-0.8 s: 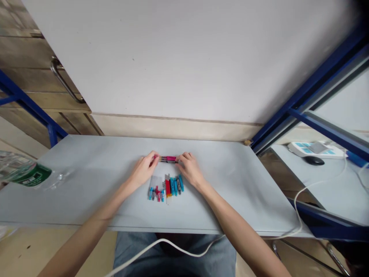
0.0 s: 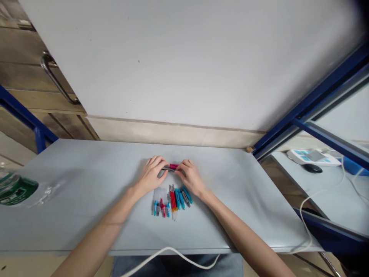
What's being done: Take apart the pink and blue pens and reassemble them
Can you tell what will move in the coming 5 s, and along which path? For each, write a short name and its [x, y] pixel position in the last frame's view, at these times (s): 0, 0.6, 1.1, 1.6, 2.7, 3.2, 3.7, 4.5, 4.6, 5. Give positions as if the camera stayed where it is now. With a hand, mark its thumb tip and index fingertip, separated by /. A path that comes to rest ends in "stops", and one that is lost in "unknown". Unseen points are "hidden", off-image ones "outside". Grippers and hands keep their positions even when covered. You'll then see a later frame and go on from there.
clear pen barrel with gray clip: [163, 172] [169, 167] [166, 169] [168, 168] [170, 172] [169, 173] [169, 172] [173, 169] [172, 168] [169, 168]
left hand: [167, 169]/[170, 165] [167, 167]/[168, 169] [164, 169]/[164, 174] [160, 171]/[162, 175] [161, 175]/[165, 178] [165, 174]/[165, 180] [167, 172]/[164, 179] [169, 170]/[174, 168] [165, 170]/[175, 167] [168, 168]/[167, 172]
right hand: [176, 170]/[176, 172] [181, 165]/[183, 174] [180, 167]/[179, 172] [181, 167]/[178, 173] [176, 174]/[174, 173] [179, 173]/[177, 176] [178, 173]/[174, 175] [178, 172]/[173, 171] [179, 171]/[173, 169] [183, 167]/[180, 170]

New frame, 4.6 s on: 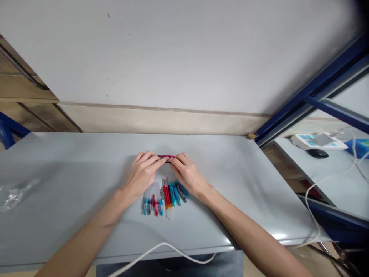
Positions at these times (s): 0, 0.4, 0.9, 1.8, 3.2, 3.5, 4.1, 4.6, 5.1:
clear pen barrel with gray clip: [161, 162] [158, 160] [154, 157] [154, 158] [154, 157] [155, 157] [156, 157] [158, 167] [150, 154]
gray pen grip: [169, 162] [171, 161] hidden hidden hidden [190, 162] [188, 170] hidden hidden
black ink refill: hidden hidden [164, 156] [164, 156] [164, 156] [164, 155] [165, 155] [171, 159] [171, 178]
left hand: [156, 163]/[168, 159] [159, 161]/[158, 166] [154, 158]/[155, 164] [153, 158]/[155, 163] [154, 159]/[156, 163] [154, 158]/[156, 162] [156, 159]/[157, 163] [166, 165]/[169, 163] [153, 156]/[158, 147]
right hand: [172, 164]/[165, 162] [177, 159]/[173, 162] [162, 184]/[164, 189] [166, 182]/[162, 189] [164, 181]/[161, 184] [187, 164]/[183, 166] [184, 168]/[185, 173] [182, 155]/[178, 156] [171, 165]/[175, 175]

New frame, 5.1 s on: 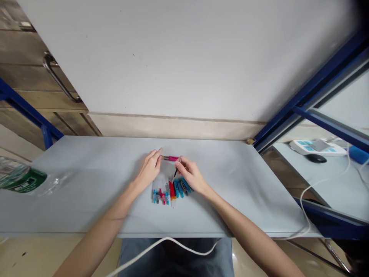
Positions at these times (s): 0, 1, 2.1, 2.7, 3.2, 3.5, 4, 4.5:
clear pen barrel with gray clip: [159, 154] [160, 155] [155, 151] [149, 171] [146, 192] [148, 192] stops
black ink refill: [176, 172] [176, 185] stops
left hand: [161, 156]/[165, 148] [159, 159]/[165, 150] [156, 156]/[158, 145] [155, 161]/[153, 162] [154, 179]/[151, 180] [155, 178]/[152, 181] [155, 176]/[153, 180] [157, 157]/[157, 160]
right hand: [176, 162]/[179, 170] [170, 174]/[181, 178] [176, 172]/[177, 179] [177, 174]/[178, 180] [176, 175]/[179, 183] [176, 175]/[178, 182] [176, 175]/[178, 182] [178, 159]/[176, 159]

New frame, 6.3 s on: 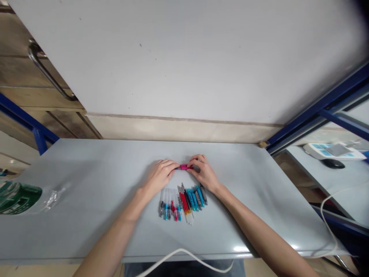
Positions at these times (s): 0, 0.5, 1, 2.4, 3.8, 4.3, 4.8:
clear pen barrel with pink clip: [177, 168] [176, 171] [179, 169] [177, 168] [165, 163] [169, 166] [174, 193]
pink pen grip: [184, 168] [185, 170] [190, 167] [194, 168] hidden hidden hidden
dark ink refill: hidden hidden hidden [184, 167] [178, 158] [182, 157] [192, 187]
left hand: [175, 170]/[181, 168] [176, 171]/[176, 171] [178, 168]/[179, 167] [175, 168]/[174, 173] [162, 163]/[168, 167] [173, 164]/[169, 175] [186, 191]/[174, 197]
right hand: [188, 168]/[187, 168] [187, 169]/[186, 169] [190, 166]/[185, 167] [193, 166]/[189, 169] [188, 177]/[186, 180] [181, 191]/[179, 197] [182, 194]/[179, 200]

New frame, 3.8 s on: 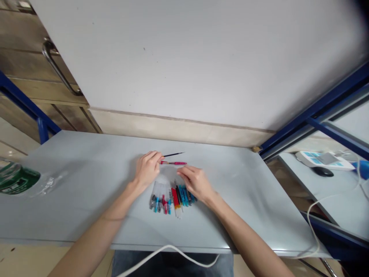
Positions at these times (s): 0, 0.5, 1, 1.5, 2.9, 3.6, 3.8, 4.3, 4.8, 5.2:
clear pen barrel with pink clip: [160, 158] [163, 160] [165, 185] [164, 186] [158, 181] [156, 180] [156, 178] [157, 177] [156, 166] [154, 170]
pink pen grip: hidden hidden hidden hidden [186, 176] [202, 178] [198, 193] stops
dark ink refill: [172, 155] [176, 153] [183, 180] [183, 184] [178, 171] [178, 167] [177, 165] [178, 165] [186, 175] [181, 183]
left hand: [157, 158]/[162, 162] [167, 159]/[163, 169] [176, 183]/[165, 190] [176, 187]/[163, 192] [172, 176]/[162, 185] [171, 173]/[161, 180] [171, 172]/[162, 179] [173, 169]/[167, 179] [167, 157]/[170, 162] [168, 160]/[170, 161]
right hand: [181, 172]/[178, 175] [173, 185]/[170, 191] [173, 188]/[170, 194] [172, 190]/[170, 193] [179, 178]/[176, 179] [201, 181]/[198, 177] [199, 176]/[197, 177] [189, 158]/[185, 160] [191, 160]/[190, 165] [181, 168]/[182, 174]

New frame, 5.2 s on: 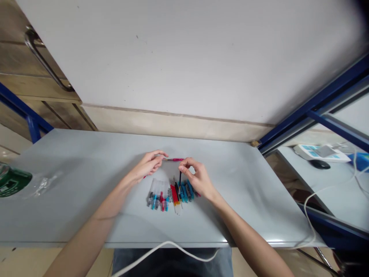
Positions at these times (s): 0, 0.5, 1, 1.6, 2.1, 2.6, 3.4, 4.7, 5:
clear pen barrel with pink clip: [152, 167] [149, 171] [148, 172] [146, 167] [142, 191] [146, 195] stops
dark ink refill: [180, 180] [180, 181] [179, 189] stops
left hand: [166, 157]/[168, 158] [165, 156]/[166, 156] [165, 156]/[166, 156] [159, 155]/[158, 153] [153, 173]/[150, 174] [153, 176]/[152, 178] [164, 150]/[165, 153] [165, 161]/[162, 166] [165, 162]/[160, 168]
right hand: [180, 165]/[181, 170] [180, 166]/[180, 172] [175, 172]/[178, 177] [181, 169]/[181, 174] [180, 169]/[180, 175] [178, 170]/[176, 174] [176, 164]/[174, 155] [182, 155]/[182, 163] [181, 159]/[181, 159]

